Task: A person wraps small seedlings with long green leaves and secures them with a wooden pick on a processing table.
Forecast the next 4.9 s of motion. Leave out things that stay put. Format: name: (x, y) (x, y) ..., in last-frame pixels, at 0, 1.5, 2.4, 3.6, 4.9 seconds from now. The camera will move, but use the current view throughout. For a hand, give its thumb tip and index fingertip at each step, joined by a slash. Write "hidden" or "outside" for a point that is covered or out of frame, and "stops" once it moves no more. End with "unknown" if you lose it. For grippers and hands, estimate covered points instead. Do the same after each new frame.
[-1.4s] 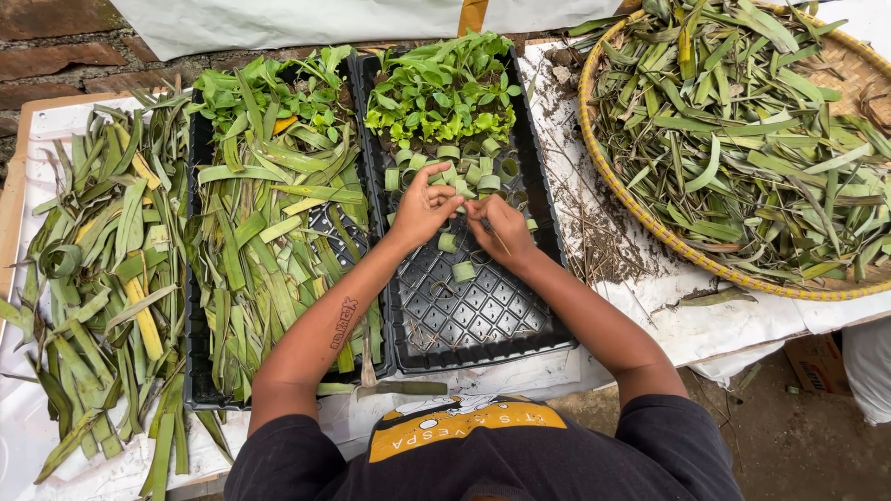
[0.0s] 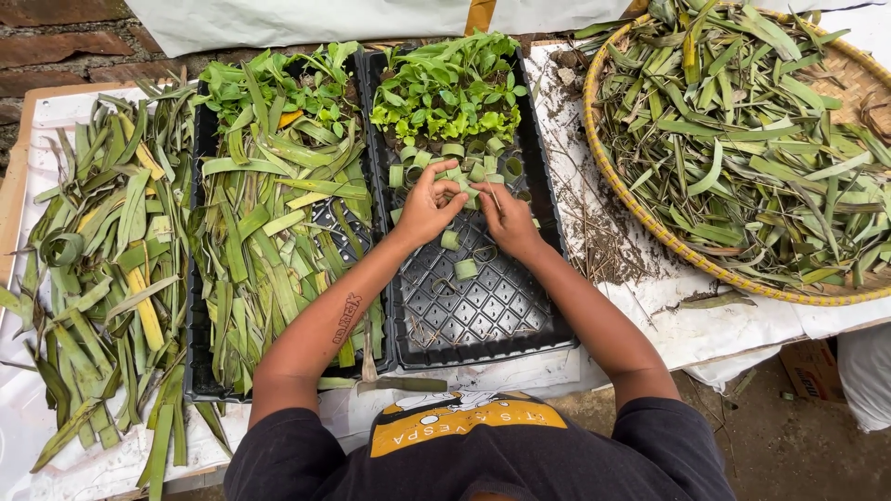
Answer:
right hand: (483, 197)/(472, 187) (478, 200)/(468, 196) (479, 198)/(479, 191) (470, 209)/(475, 206) (479, 196)/(473, 187)

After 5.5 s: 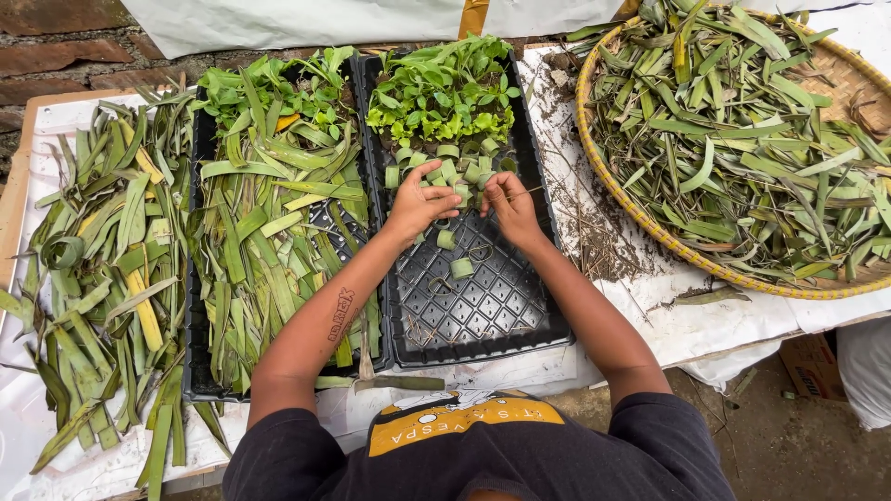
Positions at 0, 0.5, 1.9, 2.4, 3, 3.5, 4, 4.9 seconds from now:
thin wooden pick: (482, 199) (501, 218) (499, 193) (498, 200) (492, 211) (494, 208) (504, 201) (510, 188)
right hand: (490, 183)/(485, 185) (470, 204)/(469, 195) (472, 194)/(469, 189) (473, 199)/(477, 195) (468, 199)/(474, 202) (468, 198)/(477, 204) (467, 195)/(476, 194) (472, 195)/(484, 189)

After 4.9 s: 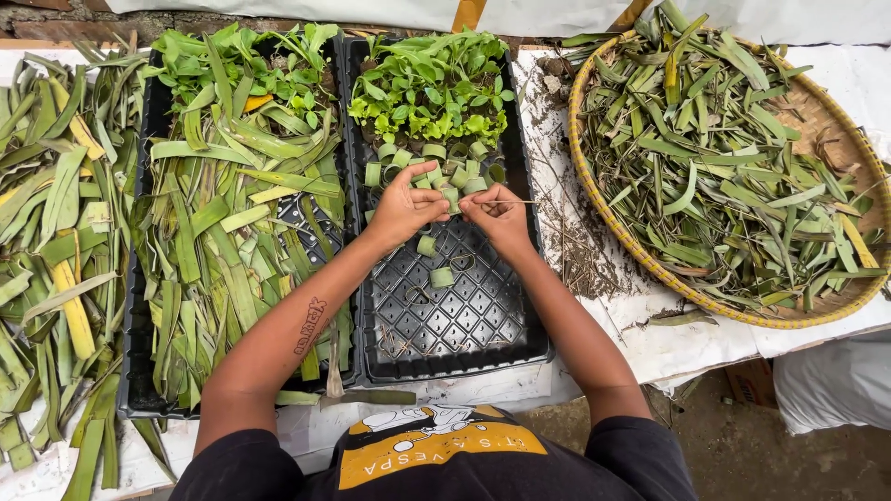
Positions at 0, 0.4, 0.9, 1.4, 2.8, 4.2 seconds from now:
thin wooden pick: (501, 202) (503, 207) (501, 206) (501, 205) (502, 208) (496, 177)
right hand: (462, 205)/(474, 199) (459, 208)/(471, 202) (458, 209)/(470, 203) (457, 203)/(471, 199) (457, 204)/(470, 202) (471, 189)/(469, 205)

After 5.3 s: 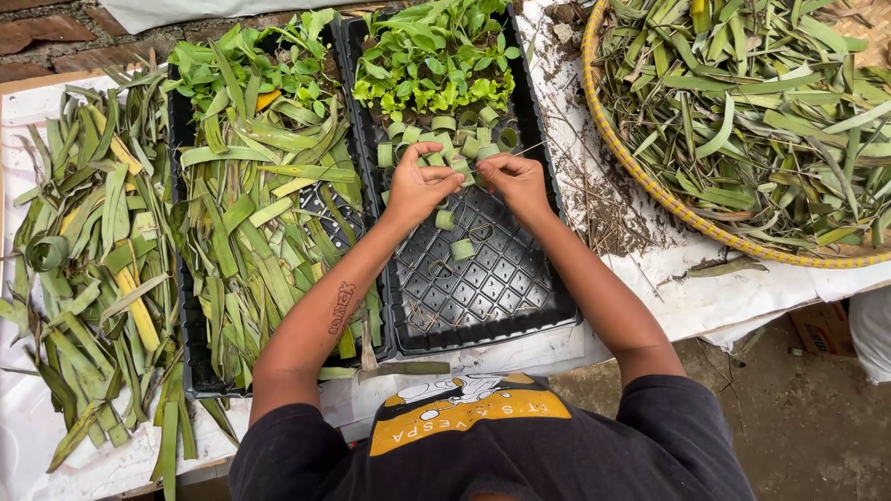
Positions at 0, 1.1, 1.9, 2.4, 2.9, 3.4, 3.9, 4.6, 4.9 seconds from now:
rolled green leaf ring: (464, 173) (467, 172) (463, 171) (433, 173) hidden hidden hidden hidden hidden
thin wooden pick: (512, 154) (515, 142) (485, 171) hidden hidden hidden hidden hidden hidden
green leaf strip: hidden hidden hidden hidden hidden hidden (369, 185) (453, 181) (444, 167)
left hand: (460, 179)/(441, 150) (462, 179)/(446, 149) (457, 173)/(445, 139) (424, 162)/(423, 131) (280, 209)/(278, 184) (282, 163)/(288, 136) (359, 149)/(359, 134) (429, 150)/(428, 144) (422, 142)/(421, 134)
right hand: (477, 163)/(480, 170) (484, 160)/(483, 143) (472, 175)/(473, 168) (487, 166)/(488, 165) (486, 159)/(485, 164) (483, 162)/(483, 166) (482, 166)/(483, 167) (470, 177)/(497, 188) (463, 195)/(495, 193)

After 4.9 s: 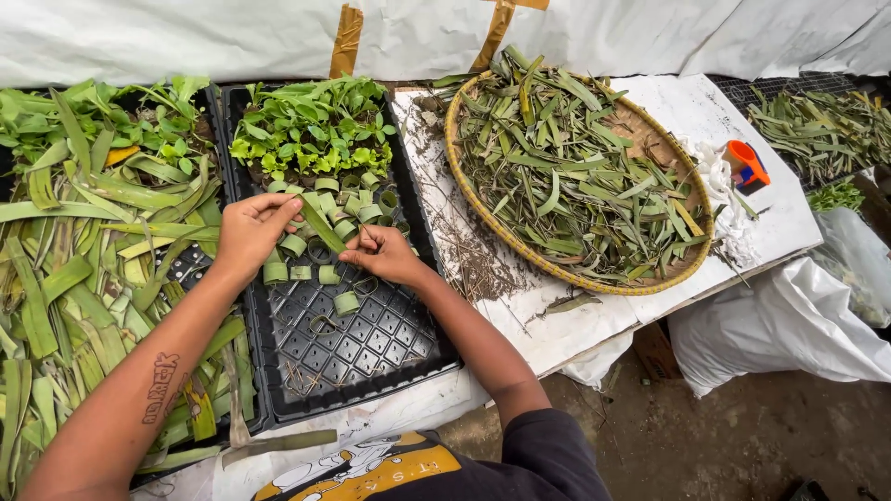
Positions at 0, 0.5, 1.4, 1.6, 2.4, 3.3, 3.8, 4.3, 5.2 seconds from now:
thin wooden pick: hidden hidden (345, 264) (345, 258) hidden hidden hidden (385, 241) (375, 236)
green leaf strip: (320, 225) (321, 266) (326, 268) (339, 264) (347, 239) (345, 234) (335, 224) (344, 234) (344, 234)
left hand: (296, 202)/(295, 195) (320, 229)/(318, 223) (337, 250)/(326, 218) (342, 260)/(332, 218) (342, 258)/(334, 217) (339, 244)/(328, 211) (329, 238)/(309, 200) (202, 227)/(206, 184) (169, 286)/(192, 263)
right hand: (341, 253)/(373, 250) (342, 241)/(374, 252) (342, 239)/(361, 255) (347, 232)/(365, 252) (339, 228)/(377, 229) (348, 235)/(373, 242) (362, 230)/(383, 243) stops

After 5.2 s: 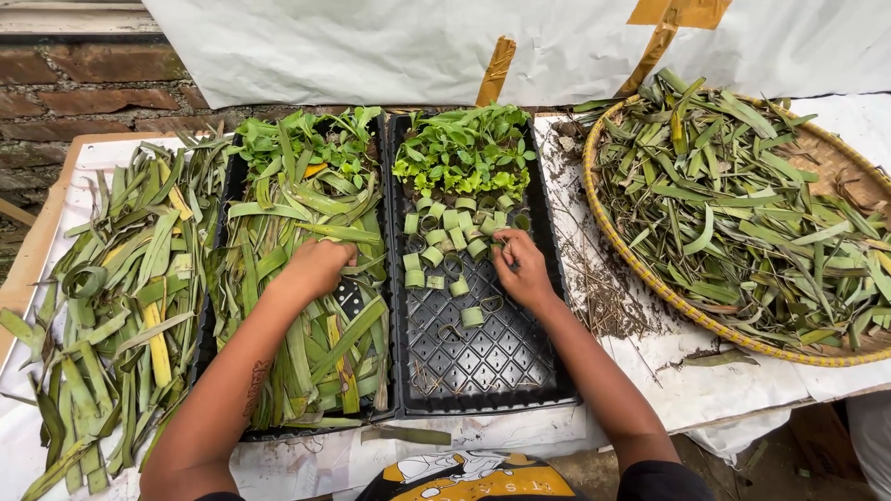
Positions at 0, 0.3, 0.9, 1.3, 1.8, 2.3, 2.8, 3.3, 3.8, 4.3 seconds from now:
thin wooden pick: (505, 253) (504, 255) (503, 254) (503, 255) (504, 252) (501, 251) (480, 282) (486, 265) hidden hidden
wide green leaf strip: hidden hidden hidden hidden hidden hidden (413, 262) (470, 249) (487, 257) (479, 273)
left hand: (332, 275)/(350, 258) (313, 251)/(336, 233) (345, 293)/(339, 248) (371, 289)/(351, 241) (370, 302)/(360, 240) (343, 270)/(328, 215) (399, 235)/(385, 190) (465, 239)/(458, 205) (487, 279)/(488, 236) (487, 283)/(478, 226)
right hand: (492, 246)/(508, 262) (490, 249)/(506, 264) (491, 248)/(506, 263) (491, 250)/(507, 264) (492, 250)/(508, 265) (492, 250)/(509, 265) (476, 268)/(498, 287) (474, 263)/(502, 280) (495, 249)/(515, 270) (482, 261)/(517, 265)

